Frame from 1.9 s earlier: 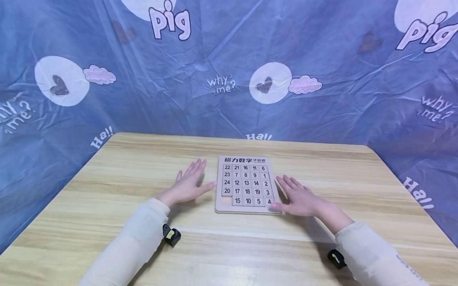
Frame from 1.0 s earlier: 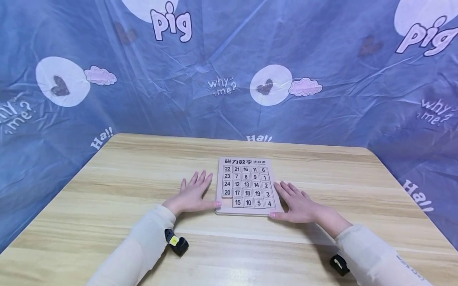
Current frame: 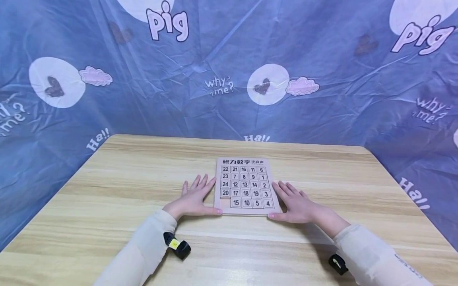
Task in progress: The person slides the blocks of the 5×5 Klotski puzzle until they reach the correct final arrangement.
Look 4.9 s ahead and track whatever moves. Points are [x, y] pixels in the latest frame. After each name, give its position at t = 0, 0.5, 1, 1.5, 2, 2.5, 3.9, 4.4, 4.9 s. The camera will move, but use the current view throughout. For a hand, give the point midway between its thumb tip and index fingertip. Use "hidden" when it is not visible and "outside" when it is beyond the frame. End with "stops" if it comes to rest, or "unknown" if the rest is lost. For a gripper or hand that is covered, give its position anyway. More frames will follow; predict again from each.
number tile 15: [236, 203] [236, 203] [236, 203] [236, 203] [236, 203] [236, 203] hidden [225, 202] [225, 202]
number tile 10: [247, 203] [247, 203] [247, 203] [247, 203] [247, 203] [247, 203] hidden [236, 202] [236, 202]
number tile 5: [258, 203] [258, 203] [258, 203] [258, 203] [258, 203] [258, 203] hidden [246, 203] [246, 203]
number tile 4: [268, 203] [268, 203] [268, 203] [268, 203] [268, 203] hidden hidden [257, 203] [257, 203]

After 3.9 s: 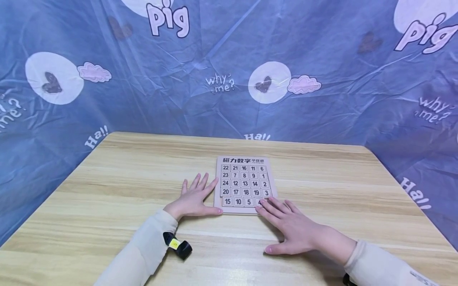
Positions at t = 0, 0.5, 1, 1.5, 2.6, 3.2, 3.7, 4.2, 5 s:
number tile 3: [266, 193] [266, 193] [266, 193] hidden hidden hidden [268, 203] stops
number tile 2: [265, 184] [265, 184] [265, 184] [265, 184] [265, 187] [266, 190] stops

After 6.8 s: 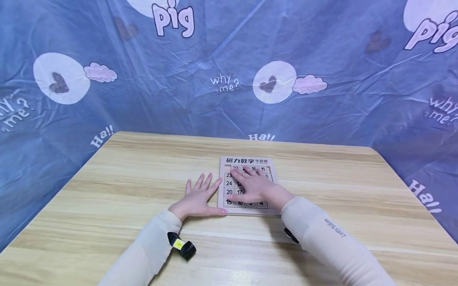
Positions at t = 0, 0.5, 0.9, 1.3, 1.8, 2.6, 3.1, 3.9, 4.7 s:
number tile 15: [229, 203] [229, 203] [229, 203] [229, 203] [229, 203] hidden hidden [229, 192] [229, 192]

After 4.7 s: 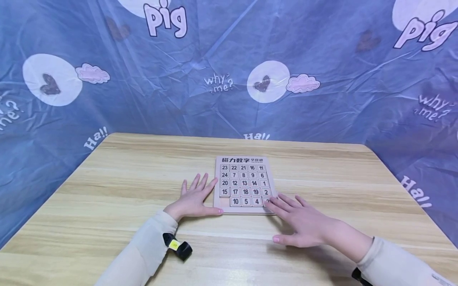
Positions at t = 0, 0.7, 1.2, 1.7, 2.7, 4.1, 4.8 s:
number tile 10: [235, 202] [230, 201] [225, 201] stops
number tile 5: [246, 202] [241, 201] [236, 202] stops
number tile 4: [257, 202] [252, 201] [246, 202] stops
number tile 3: [268, 202] [262, 202] [260, 202] stops

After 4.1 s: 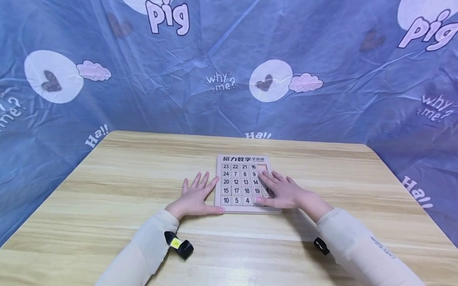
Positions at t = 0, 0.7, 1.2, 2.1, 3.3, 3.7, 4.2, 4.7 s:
number tile 16: [253, 167] [253, 167] [253, 167] [253, 167] [263, 167] stops
number tile 22: [235, 166] [235, 166] [235, 166] [235, 166] [245, 167] stops
number tile 23: [226, 166] [226, 166] [226, 166] hidden [236, 167] stops

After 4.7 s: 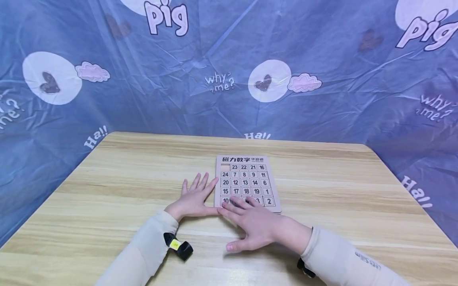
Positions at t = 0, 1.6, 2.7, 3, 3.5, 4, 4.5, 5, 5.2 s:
number tile 5: [236, 201] [236, 201] [236, 201] [236, 201] [231, 201] [226, 201] stops
number tile 4: [247, 201] [247, 201] [247, 201] [247, 201] [242, 201] [236, 201] stops
number tile 3: [258, 201] [258, 201] [258, 201] [258, 201] [253, 201] [247, 201] stops
number tile 2: [270, 202] [270, 202] [270, 202] [269, 201] [265, 201] [261, 201] stops

